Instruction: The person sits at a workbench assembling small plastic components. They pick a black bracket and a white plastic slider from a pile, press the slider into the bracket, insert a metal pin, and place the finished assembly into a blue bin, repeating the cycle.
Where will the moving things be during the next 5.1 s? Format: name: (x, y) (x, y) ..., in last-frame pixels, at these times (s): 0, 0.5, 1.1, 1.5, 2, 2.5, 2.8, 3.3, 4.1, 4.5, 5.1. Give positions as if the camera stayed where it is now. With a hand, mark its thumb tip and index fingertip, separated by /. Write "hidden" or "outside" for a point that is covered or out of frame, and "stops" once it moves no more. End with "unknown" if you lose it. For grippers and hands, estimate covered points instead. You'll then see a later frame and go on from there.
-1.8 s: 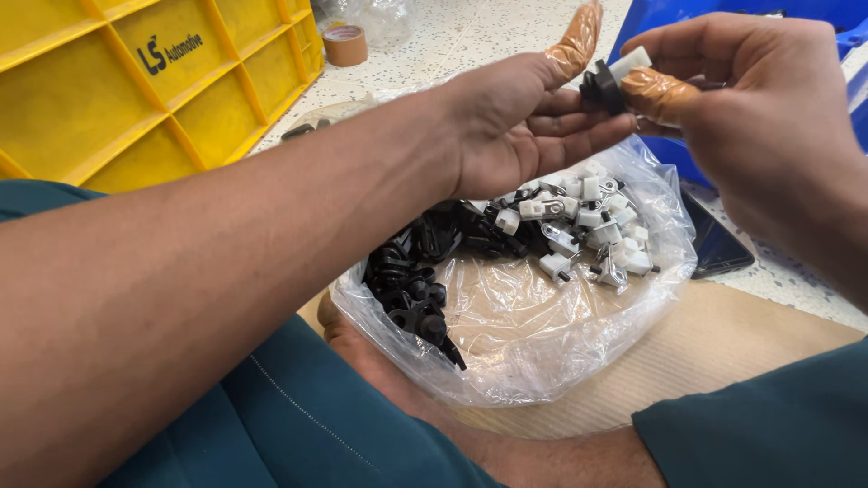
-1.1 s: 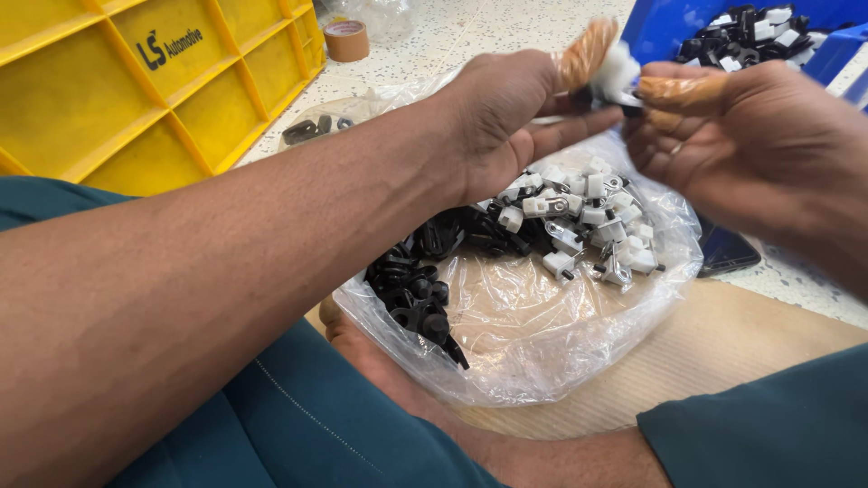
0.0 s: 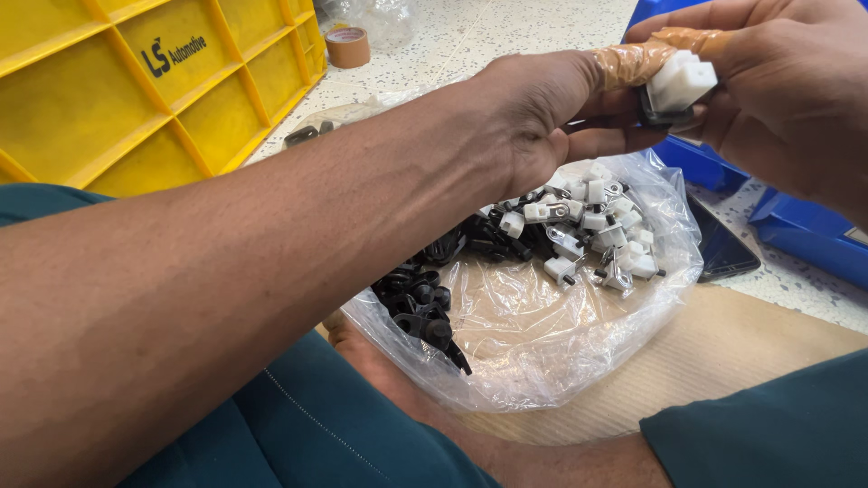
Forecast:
black and white bracket-slider assembly: (675, 89) (671, 90) (624, 101) (641, 80) (647, 69) (626, 87) hidden hidden hidden hidden hidden
black bracket: hidden hidden hidden hidden hidden hidden hidden hidden (520, 175) (576, 182) (588, 131)
white slider with metal plate: (560, 270) (560, 270) (560, 270) (560, 270) (560, 270) (560, 270) (560, 270) (581, 233) (620, 162) (618, 142) (619, 128)
left hand: (655, 47)/(664, 77) (667, 42)/(660, 88) (616, 87)/(619, 97) (646, 69)/(662, 96) (671, 75)/(679, 82) (621, 94)/(616, 107) (480, 184)/(493, 185) (449, 243)/(452, 245) (510, 163)/(525, 180) (577, 179)/(580, 185) (587, 133)/(601, 136)
right hand: (663, 30)/(629, 37) (651, 24)/(615, 47) (665, 50)/(618, 78) (669, 43)/(648, 64) (663, 42)/(636, 43) (676, 62)/(646, 74) (695, 80)/(665, 80) (568, 298)/(550, 274) (630, 165)/(612, 171) (633, 164)/(622, 155) (634, 142)/(608, 134)

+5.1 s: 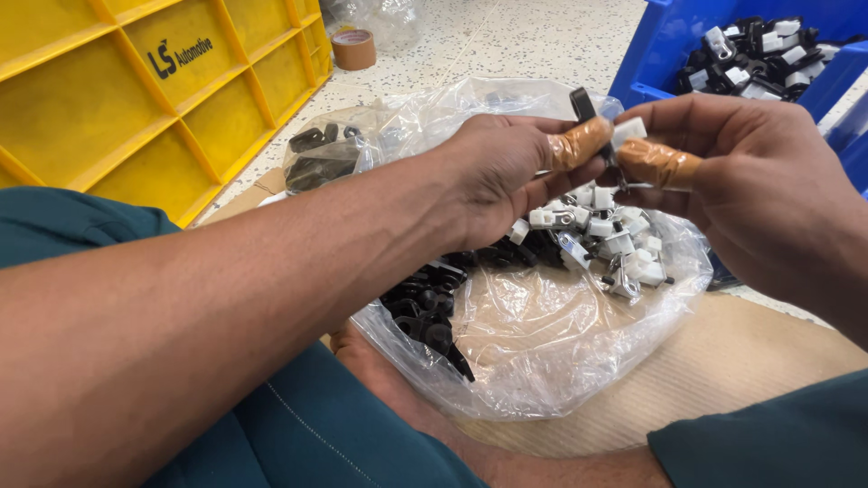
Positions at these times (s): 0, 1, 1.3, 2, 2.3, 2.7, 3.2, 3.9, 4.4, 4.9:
black bracket: (595, 136) (618, 149) (602, 125) (627, 133) (649, 122) (662, 134) (661, 156) (614, 117) (650, 126) (657, 140)
white slider with metal plate: (628, 134) (645, 104) (623, 78) (630, 103) (669, 91) (680, 101) (677, 125) (645, 101) (622, 84) (627, 88)
left hand: (594, 138)/(608, 140) (599, 126)/(610, 129) (575, 120)/(600, 84) (616, 88)/(638, 105) (631, 71)/(645, 90) (655, 84)/(664, 105) (653, 102)/(655, 124) (597, 107)/(607, 118) (616, 93)/(637, 117) (638, 103)/(650, 118)
right hand: (642, 148)/(616, 139) (644, 118)/(630, 106) (642, 120)/(624, 119) (672, 35)/(624, 82) (675, 79)/(637, 64) (669, 38)/(632, 57) (663, 69)/(618, 70) (668, 78)/(618, 110) (665, 75)/(640, 93) (658, 89)/(629, 74)

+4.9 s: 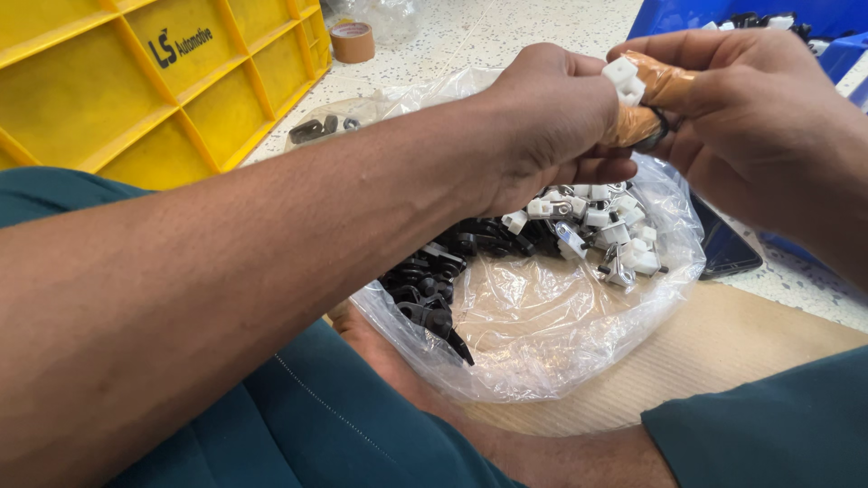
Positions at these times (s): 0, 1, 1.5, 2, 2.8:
black bracket: hidden hidden (522, 96) (543, 145) (583, 103)
white slider with metal plate: hidden hidden (560, 244) (598, 143) (613, 103)
left hand: (635, 96)/(646, 111) (467, 251)/(480, 216) (514, 92)/(519, 104) (536, 128)/(537, 142) (575, 109)/(589, 116)
right hand: (654, 82)/(626, 67) (597, 192)/(603, 187) (572, 263)/(571, 236) (605, 160)/(605, 125) (629, 117)/(604, 98)

